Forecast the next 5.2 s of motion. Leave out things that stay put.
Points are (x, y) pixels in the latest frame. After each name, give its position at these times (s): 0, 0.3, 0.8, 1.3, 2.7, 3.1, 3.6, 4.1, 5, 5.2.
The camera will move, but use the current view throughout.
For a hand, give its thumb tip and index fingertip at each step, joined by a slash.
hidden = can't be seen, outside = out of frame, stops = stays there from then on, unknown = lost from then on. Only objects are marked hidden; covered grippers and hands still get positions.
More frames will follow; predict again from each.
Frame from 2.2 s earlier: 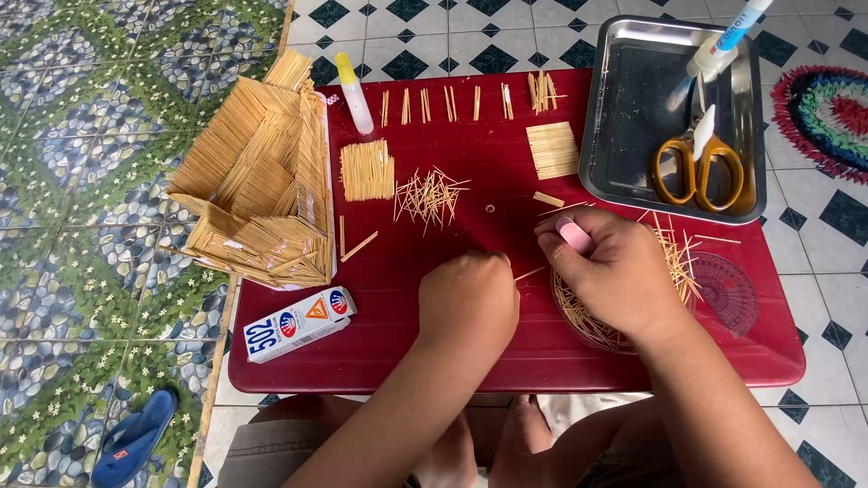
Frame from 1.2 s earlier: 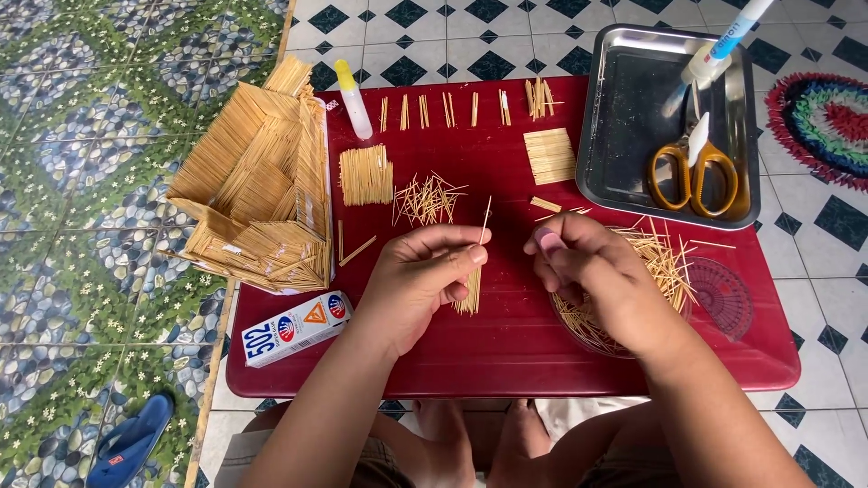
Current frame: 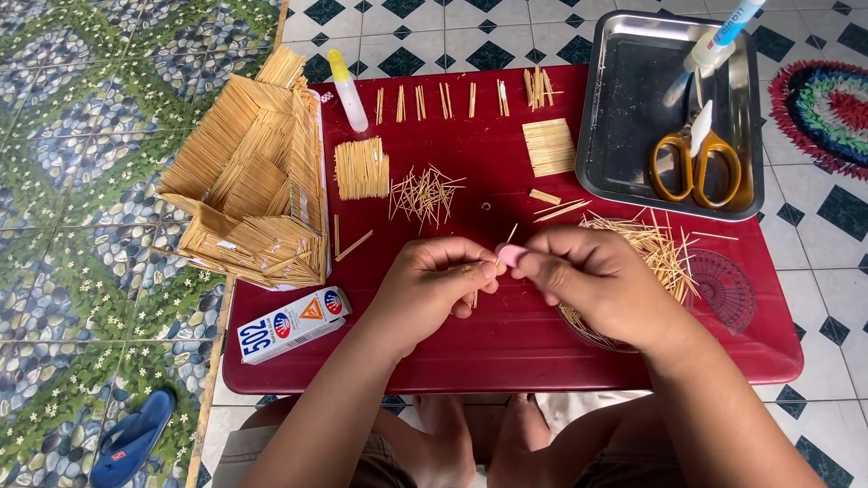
pink nail clipper: (519, 258) (541, 221) (546, 237) (520, 253) (557, 208) (545, 255) (542, 261) stops
left hand: (492, 269)/(499, 268) (488, 267)/(494, 264) (482, 273)/(490, 268) (490, 251)/(494, 254) (487, 266)/(500, 272) (495, 260)/(507, 265) (506, 268)/(511, 269) stops
right hand: (522, 261)/(516, 279) (547, 225)/(540, 249) (529, 248)/(531, 255) (523, 261)/(522, 283) (557, 222)/(547, 223) (503, 312)/(509, 215) (506, 310)/(509, 225) stops

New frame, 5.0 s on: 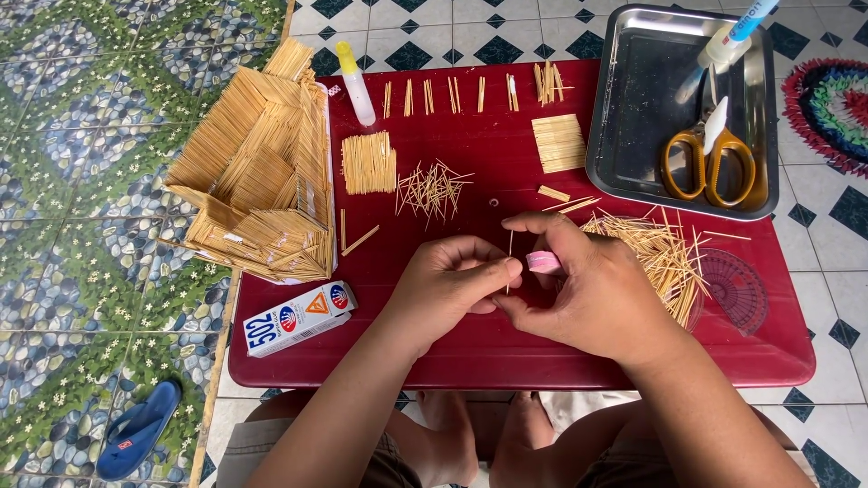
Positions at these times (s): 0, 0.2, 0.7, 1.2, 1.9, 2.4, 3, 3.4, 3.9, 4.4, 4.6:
pink nail clipper: (544, 262) (543, 261) (597, 228) (613, 253) (588, 228) (536, 255) (553, 211) (539, 242) (540, 241) (539, 238) (537, 251)
wooden toothpick: hidden hidden hidden hidden (527, 273) (519, 249) (512, 255) (513, 254) (501, 254) (479, 240) (507, 245)
left hand: (512, 266)/(511, 270) (508, 266)/(511, 269) (457, 276)/(453, 267) (465, 269)/(462, 263) (527, 277)/(529, 261) (515, 271)/(515, 267) (506, 267)/(512, 275) (506, 265)/(513, 272) (497, 263)/(500, 261) (487, 255)/(487, 255) (497, 267)/(505, 261)
right hand: (513, 307)/(514, 226) (515, 306)/(514, 224) (584, 243)/(585, 208) (612, 276)/(625, 268) (544, 246)/(533, 242) (547, 268)/(531, 269) (562, 221)/(551, 243) (544, 251)/(542, 267) (544, 249)/(525, 251) (550, 241)/(530, 253) (540, 257)/(528, 269)

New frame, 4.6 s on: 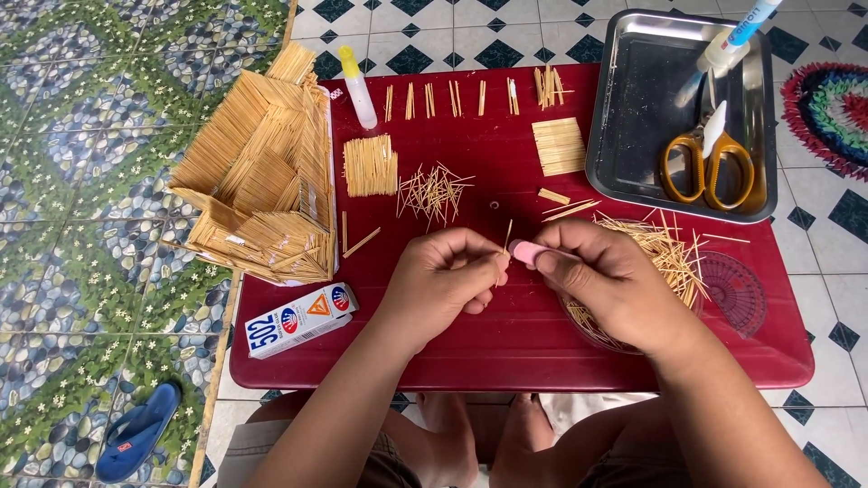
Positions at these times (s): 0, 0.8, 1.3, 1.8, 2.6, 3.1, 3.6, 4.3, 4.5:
pink nail clipper: (536, 253) (523, 257) (575, 206) (558, 256) (546, 265) stops
wooden toothpick: (506, 247) (511, 261) (506, 260) (509, 259) (511, 265) stops
left hand: (497, 269)/(505, 263) (501, 281)/(511, 275) (504, 282)/(509, 273) (509, 274)/(509, 272) (512, 270)/(513, 271) stops
right hand: (539, 259)/(527, 271) (529, 270)/(525, 282) (576, 219)/(566, 218) (517, 313)/(520, 219) (516, 316)/(515, 230) stops

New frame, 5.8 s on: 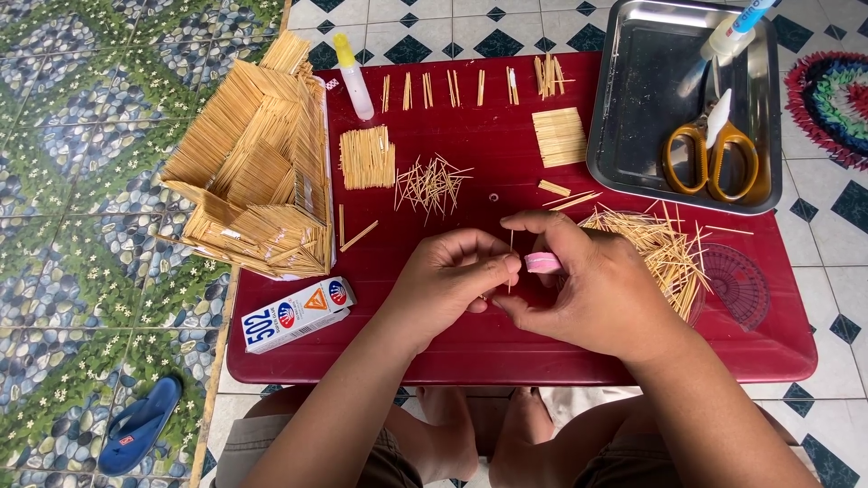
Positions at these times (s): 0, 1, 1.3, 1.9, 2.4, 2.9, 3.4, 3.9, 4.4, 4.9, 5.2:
right hand: (514, 307)/(512, 221) (514, 308)/(512, 224) (515, 309)/(512, 225) (519, 308)/(514, 225) (522, 310)/(515, 226) (522, 310)/(517, 227) (524, 309)/(519, 227) (526, 308)/(520, 229) (527, 305)/(521, 231) (527, 302)/(523, 233) (529, 297)/(524, 233)

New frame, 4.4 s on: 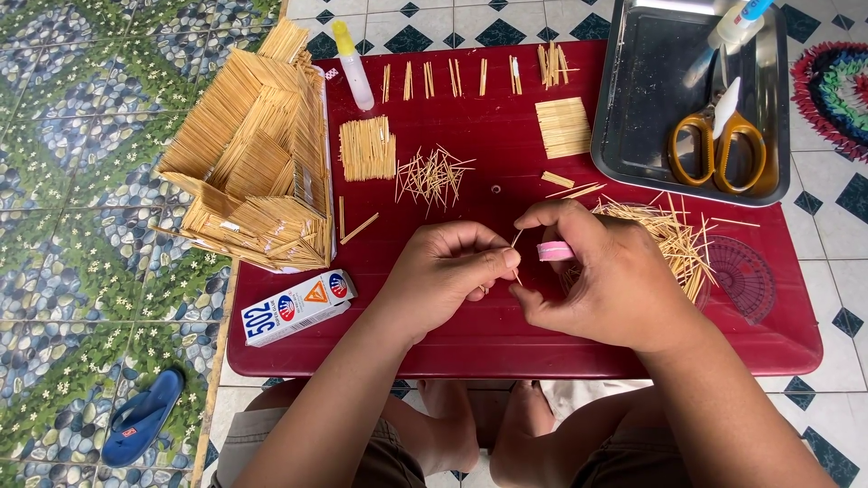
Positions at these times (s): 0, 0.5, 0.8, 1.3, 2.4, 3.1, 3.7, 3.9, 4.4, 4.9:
pink nail clipper: (556, 251) (558, 251) (561, 251) (565, 252) (563, 260) (569, 245) (589, 220) (605, 213) (616, 245) (636, 224)
wooden toothpick: (510, 256) (509, 255) (508, 254) (508, 252) (516, 246) (515, 234) hidden hidden hidden hidden
left hand: (511, 259)/(513, 260) (510, 257)/(512, 260) (510, 256)/(512, 260) (511, 255)/(511, 259) (506, 248)/(511, 252) (502, 249)/(506, 242) (432, 184)/(436, 176) (426, 192)/(425, 187) (474, 223)/(479, 217) (480, 227)/(489, 221)
right hand: (529, 300)/(524, 224) (530, 296)/(526, 226) (531, 291)/(527, 226) (535, 276)/(528, 229) (531, 259)/(528, 247) (536, 247)/(534, 235) (557, 222)/(558, 205) (573, 221)/(572, 207) (608, 258)/(623, 249) (627, 252)/(630, 242)

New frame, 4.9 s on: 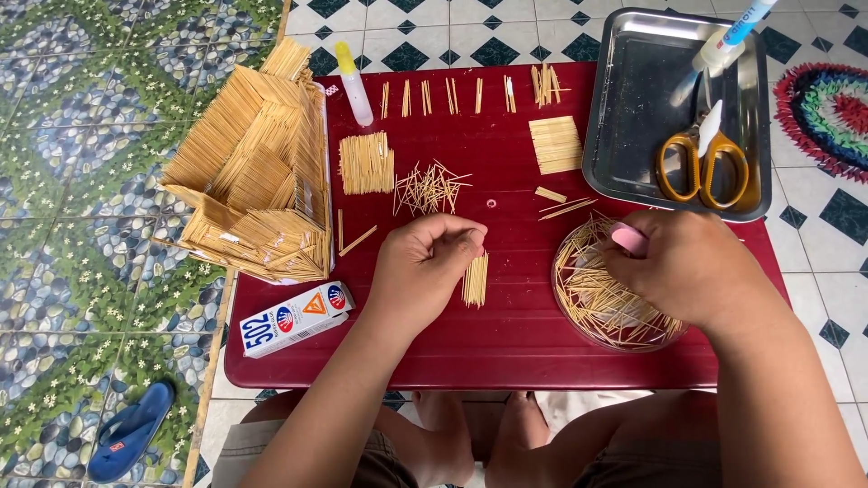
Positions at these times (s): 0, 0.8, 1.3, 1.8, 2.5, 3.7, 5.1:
pink nail clipper: (628, 239) (573, 257) (621, 230) (612, 231) (606, 230) (581, 254) (587, 249)
wooden toothpick: hidden (524, 259) (483, 234) (501, 228) hidden hidden hidden
wooden toothpick: hidden hidden hidden hidden hidden (524, 249) (495, 234)
left hand: (478, 242)/(486, 236) (527, 278)/(530, 266) (498, 249)/(507, 238) (492, 243)/(505, 236) (433, 206)/(426, 189) (506, 262)/(509, 261) (495, 246)/(502, 241)
right hand: (619, 265)/(622, 256) (555, 275)/(554, 267) (607, 253)/(619, 247) (596, 250)/(607, 241) (589, 253)/(599, 239) (547, 262)/(546, 247) (559, 253)/(560, 240)

